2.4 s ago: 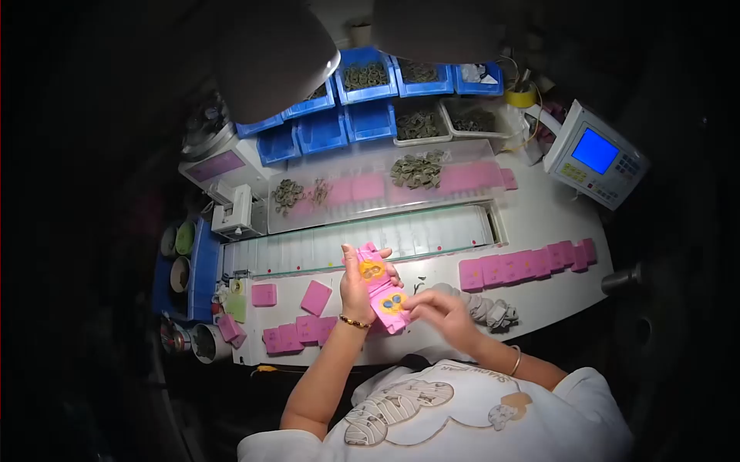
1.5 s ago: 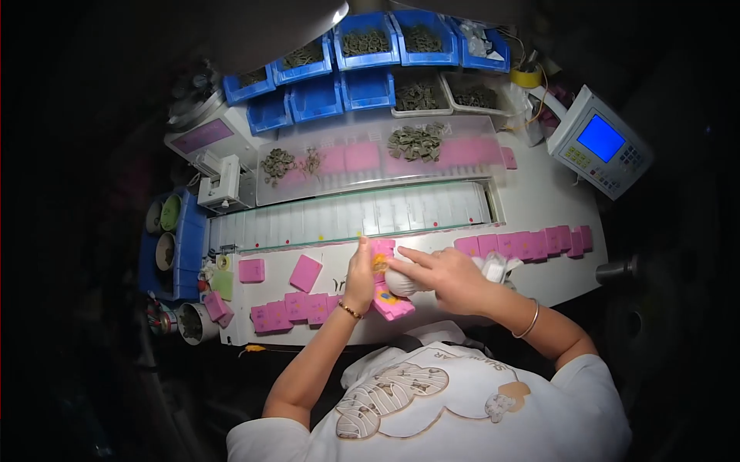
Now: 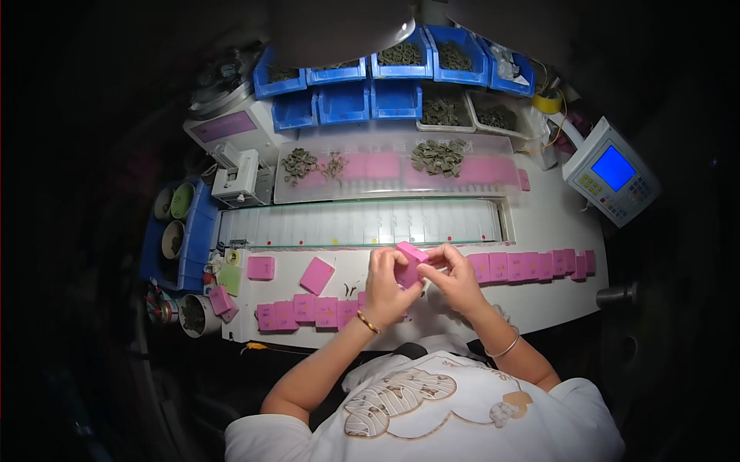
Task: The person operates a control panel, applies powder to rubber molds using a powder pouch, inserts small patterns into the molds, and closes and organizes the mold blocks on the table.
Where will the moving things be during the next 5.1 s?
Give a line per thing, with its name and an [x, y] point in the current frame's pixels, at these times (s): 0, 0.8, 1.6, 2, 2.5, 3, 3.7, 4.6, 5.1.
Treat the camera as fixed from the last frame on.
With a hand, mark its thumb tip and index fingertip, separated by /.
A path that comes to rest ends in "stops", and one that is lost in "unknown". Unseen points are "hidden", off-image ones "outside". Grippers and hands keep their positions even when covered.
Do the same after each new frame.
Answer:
pink rubber mold: [408, 263] [283, 213] [326, 223] stops
left hand: [415, 280]/[399, 259] [299, 225]/[288, 219] [216, 254]/[210, 255] [216, 236]/[207, 234] [216, 232]/[206, 227] [215, 242]/[203, 232] [343, 339]/[340, 328] [365, 375]/[362, 368] [351, 400]/[350, 395]
right hand: [421, 267]/[425, 259] [524, 281]/[527, 274] [591, 250]/[596, 246] [603, 234]/[611, 229] [601, 231]/[611, 225] [604, 228]/[613, 222] [542, 284]/[547, 273] [475, 407]/[477, 400] [490, 406]/[492, 402]

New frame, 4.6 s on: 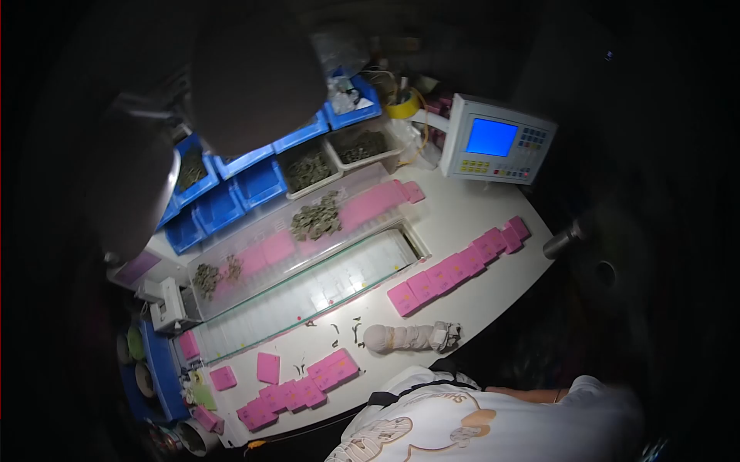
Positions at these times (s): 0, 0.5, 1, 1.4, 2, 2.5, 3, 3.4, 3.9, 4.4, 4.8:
pink rubber mold: [268, 368] [268, 368] [268, 368] [268, 368] [268, 368] [268, 368] [263, 366] [276, 349] [277, 360] [241, 319] [221, 328]
left hand: [352, 432]/[347, 427] [354, 456]/[352, 452] outside [342, 438]/[336, 435] [361, 422]/[351, 412] [274, 394]/[268, 389] [277, 373]/[251, 359] [300, 357]/[269, 333] [323, 365]/[280, 326] [262, 323]/[248, 316] [246, 330]/[231, 324]
right hand: [479, 407]/[479, 400] [487, 405]/[487, 400] [467, 391]/[468, 386] [417, 387]/[416, 378] [422, 396]/[410, 377] [426, 400]/[406, 382] [411, 362]/[411, 351] [326, 362]/[320, 341] [312, 373]/[287, 334] [348, 360]/[343, 334] [345, 361]/[340, 336]

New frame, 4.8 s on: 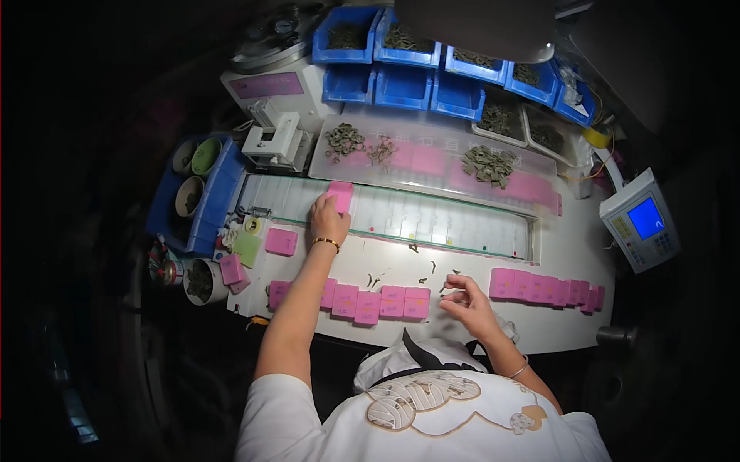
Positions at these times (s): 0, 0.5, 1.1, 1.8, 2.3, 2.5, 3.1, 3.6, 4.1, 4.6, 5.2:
pink rubber mold: [339, 196] [281, 195] [281, 195] [281, 195] [281, 195] [281, 195] [281, 195] [281, 195] [281, 195] [281, 195] hidden
pink rubber mold: [281, 241] [292, 244] [438, 286] [409, 303] [404, 298] [403, 292] [408, 280] [416, 291] [417, 289] [436, 316] [441, 321]
small dark green wax pattern: hidden hidden hidden hidden hidden [421, 287] [421, 287] [433, 295] [453, 274] [455, 271] [476, 270]
left hand: [346, 212]/[335, 198] [304, 247]/[281, 235] [435, 310]/[426, 269] [415, 314]/[412, 289] [407, 297]/[402, 294] [387, 283]/[389, 283] [383, 240]/[408, 254] [401, 252]/[417, 263] [395, 240]/[416, 265] [437, 275]/[446, 273] [445, 286]/[451, 284]
right hand: [441, 306]/[448, 280] [445, 301]/[452, 277] [443, 294]/[440, 276] [416, 292]/[413, 305] [414, 300]/[410, 302] [420, 297]/[414, 299] [424, 305]/[426, 304] [422, 287]/[428, 277] [453, 263]/[463, 255] [455, 291]/[456, 285] [460, 269]/[456, 267]

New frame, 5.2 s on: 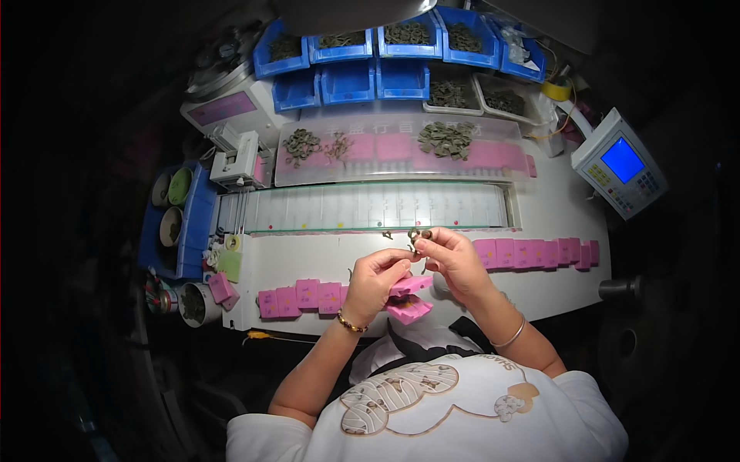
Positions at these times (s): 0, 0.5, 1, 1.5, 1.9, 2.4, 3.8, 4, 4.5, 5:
pink rubber mold: [408, 299] [415, 299] [408, 305] [374, 312] [360, 325] [221, 316] [401, 270] [409, 273] [406, 258] [379, 223]
white cloth powder pouch: [460, 291] [460, 291] [460, 291] [460, 291] [460, 291] [460, 291] [471, 295] [477, 277] [490, 226] [453, 271]
small dark green wax pattern: [417, 239] [418, 243] [415, 262] [407, 250] [339, 283] hidden hidden hidden hidden hidden
left hand: [409, 264]/[416, 261] [411, 262]/[416, 265] [398, 261]/[419, 267] [377, 279]/[374, 287] [368, 293]/[372, 288] [224, 301]/[228, 298] [376, 229]/[409, 243] [384, 233]/[413, 253] [372, 222]/[407, 240] [333, 223]/[373, 210]
right hand: [419, 244]/[417, 243] [418, 251]/[417, 249] [417, 265]/[411, 260] [413, 255]/[411, 251] [365, 283]/[364, 277] [336, 300]/[335, 282] [456, 292]/[443, 264] [460, 279]/[443, 244] [465, 242]/[445, 196] [430, 279]/[405, 246]

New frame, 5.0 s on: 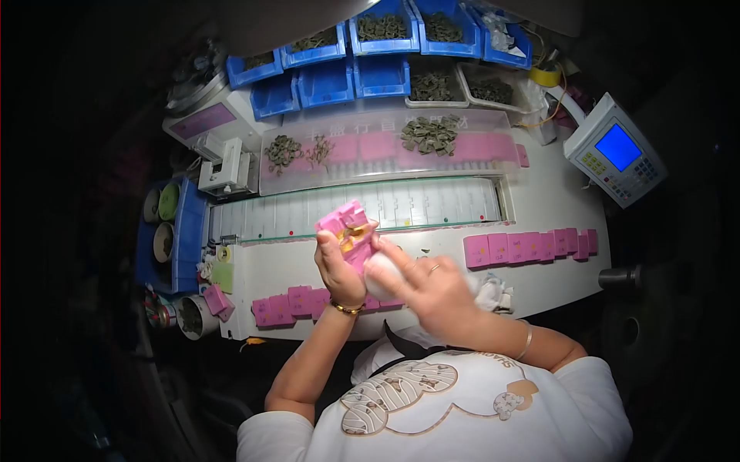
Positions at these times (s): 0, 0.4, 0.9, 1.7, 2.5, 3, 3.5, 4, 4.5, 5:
pink rubber mold: [350, 239] [352, 251] [391, 251] [412, 268] [391, 245] [291, 204] [259, 211] stops
white cloth powder pouch: [430, 285] [456, 282] [458, 284] stops
row of pink rubber molds: [320, 303] [320, 303] [320, 303] [320, 303] [320, 303] [320, 303] [325, 300] [328, 303] [341, 300] [348, 310]
left hand: [309, 237]/[352, 219] [300, 224]/[348, 227] [366, 224]/[384, 230] [398, 263]/[405, 245] [404, 260]/[385, 243] [301, 215]/[287, 206] [380, 302]/[370, 270] [298, 330]/[272, 288] [314, 324]/[300, 280] [319, 330]/[310, 294]
right hand: [414, 288]/[383, 258] [448, 279]/[428, 250] [418, 287]/[409, 283] [430, 269]/[438, 251] [409, 249]/[412, 235] [454, 268]/[455, 256] [405, 304]/[401, 274] [403, 307]/[395, 278] [388, 312]/[384, 271] [384, 331]/[385, 283]

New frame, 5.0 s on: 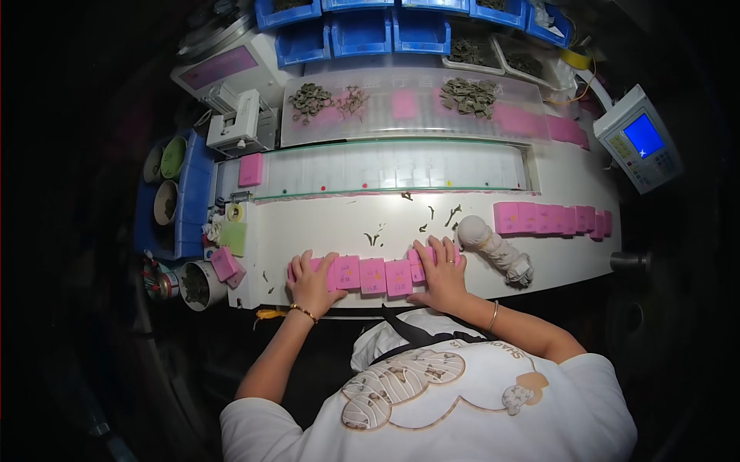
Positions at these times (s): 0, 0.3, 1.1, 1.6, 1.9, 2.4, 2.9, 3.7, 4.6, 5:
white cloth powder pouch: [494, 249] [494, 249] [494, 249] [494, 249] [494, 249] [494, 249] [494, 249] [494, 249] [494, 249] [523, 259]
row of pink rubber molds: [372, 275] [372, 271] [357, 207] [363, 272] [348, 219] [349, 213] stops
left hand: [342, 296]/[335, 256] [343, 293]/[336, 256] [330, 235]/[317, 198] [335, 295]/[326, 258] [317, 245]/[307, 206] [281, 249]/[260, 228] [334, 271]/[317, 247] [352, 332]/[351, 323] [378, 325]/[382, 316] [419, 267]/[420, 259]
right hand: [413, 297]/[419, 245] [412, 287]/[416, 248] [397, 223]/[398, 184] [404, 288]/[409, 252] [390, 237]/[392, 197] [424, 226]/[444, 195] [429, 266]/[446, 233] [355, 311]/[343, 276] [447, 264]/[447, 242] [502, 264]/[513, 238]

